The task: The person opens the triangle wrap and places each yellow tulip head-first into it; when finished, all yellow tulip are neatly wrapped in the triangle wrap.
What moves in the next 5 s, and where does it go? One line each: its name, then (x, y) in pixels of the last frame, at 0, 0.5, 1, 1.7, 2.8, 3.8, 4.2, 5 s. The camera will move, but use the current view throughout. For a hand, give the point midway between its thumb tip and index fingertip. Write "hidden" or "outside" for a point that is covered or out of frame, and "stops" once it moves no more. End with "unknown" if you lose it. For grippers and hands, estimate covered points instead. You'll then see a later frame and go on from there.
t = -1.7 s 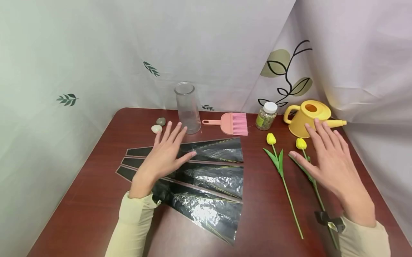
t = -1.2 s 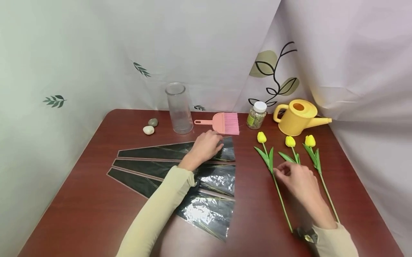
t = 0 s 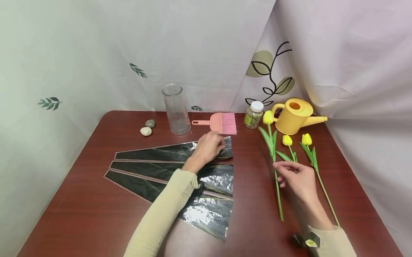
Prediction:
yellow tulip: (274, 163) (297, 146) (278, 140) (249, 144) (228, 148) (206, 149) (198, 150) (197, 150)
black triangular flower wrap: (180, 152) (179, 153) (177, 152) (177, 152) (172, 150) (181, 150) stops
right hand: (274, 165) (285, 146) (270, 140) (243, 143) (258, 145) (240, 150) (235, 150) (248, 149)

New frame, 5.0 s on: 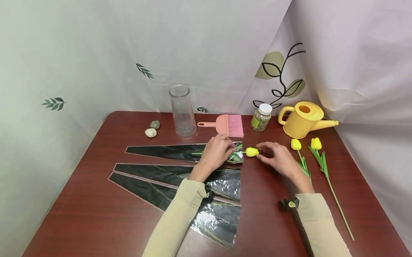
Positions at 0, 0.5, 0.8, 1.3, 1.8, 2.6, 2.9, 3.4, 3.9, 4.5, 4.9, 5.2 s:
yellow tulip: (203, 153) (202, 153) (196, 153) stops
yellow tulip: (310, 180) (310, 180) (310, 180) (310, 180) (310, 180) (310, 180) (310, 180) (313, 186) (312, 182) (323, 169) (298, 173) (294, 171)
left hand: (232, 150) (233, 149) (234, 149) (234, 148) (232, 147) (233, 185) (232, 185) (230, 183) (231, 182) (232, 179) (235, 178) (234, 176)
right hand: (256, 152) (253, 153) (243, 154) (240, 152) (266, 156) (313, 188) (311, 189) (314, 191) (313, 184) (318, 173) (292, 175) (291, 173)

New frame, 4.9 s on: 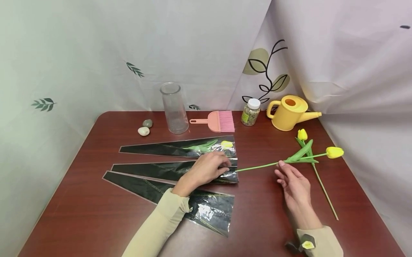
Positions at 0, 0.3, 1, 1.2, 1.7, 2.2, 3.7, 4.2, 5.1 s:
yellow tulip: (285, 162) (282, 160) (254, 165) (246, 166) (239, 169) (240, 169) (235, 171) (212, 172) (205, 173)
right hand: (281, 164) (279, 163) (252, 166) (243, 168) (239, 173) (272, 158) (266, 171) (242, 174) (237, 174)

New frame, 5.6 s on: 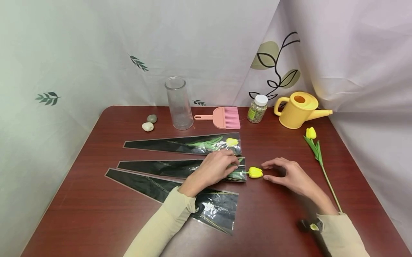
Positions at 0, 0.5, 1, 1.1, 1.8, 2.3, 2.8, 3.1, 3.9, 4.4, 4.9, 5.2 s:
yellow tulip: (210, 172) (211, 172) (209, 172) (207, 172) (191, 171) stops
black triangular flower wrap: (197, 203) (197, 203) (197, 203) (197, 203) (197, 203) (197, 203) (197, 203) (197, 203) (180, 194) (178, 194) (178, 199) (180, 200)
left hand: (236, 168) (236, 168) (236, 169) (236, 169) (236, 168) (236, 167) (236, 169) (236, 169) (220, 206) (220, 205) (222, 202) (223, 200)
right hand: (262, 174) (262, 176) (260, 176) (258, 176) (241, 174) (241, 174) (275, 175) (309, 173) (326, 172) (325, 172) (325, 172) (327, 175)

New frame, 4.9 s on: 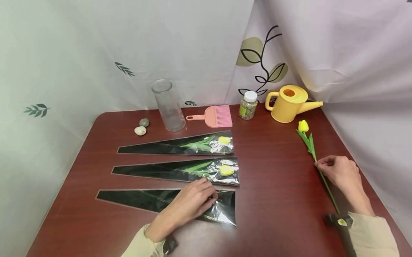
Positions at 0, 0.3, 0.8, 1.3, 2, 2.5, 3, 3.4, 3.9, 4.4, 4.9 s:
yellow tulip: (317, 163) (318, 165) (315, 163) (307, 175) (266, 189) (244, 197) (242, 196) (243, 196) (242, 195) (226, 199) (207, 200)
left hand: (213, 201) (213, 199) (219, 197) (222, 193) stops
right hand: (318, 166) (320, 168) (316, 165) (301, 179) (261, 193) (243, 203) (274, 190) (271, 193) (270, 189) (259, 202) (239, 202)

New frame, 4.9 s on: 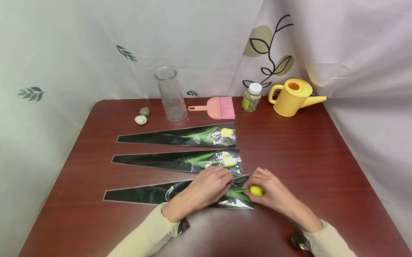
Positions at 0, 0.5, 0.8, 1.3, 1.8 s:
yellow tulip: (211, 192) (212, 193) (210, 192) (210, 192) (197, 192)
right hand: (243, 194) (244, 194) (259, 192) (261, 197) (249, 199)

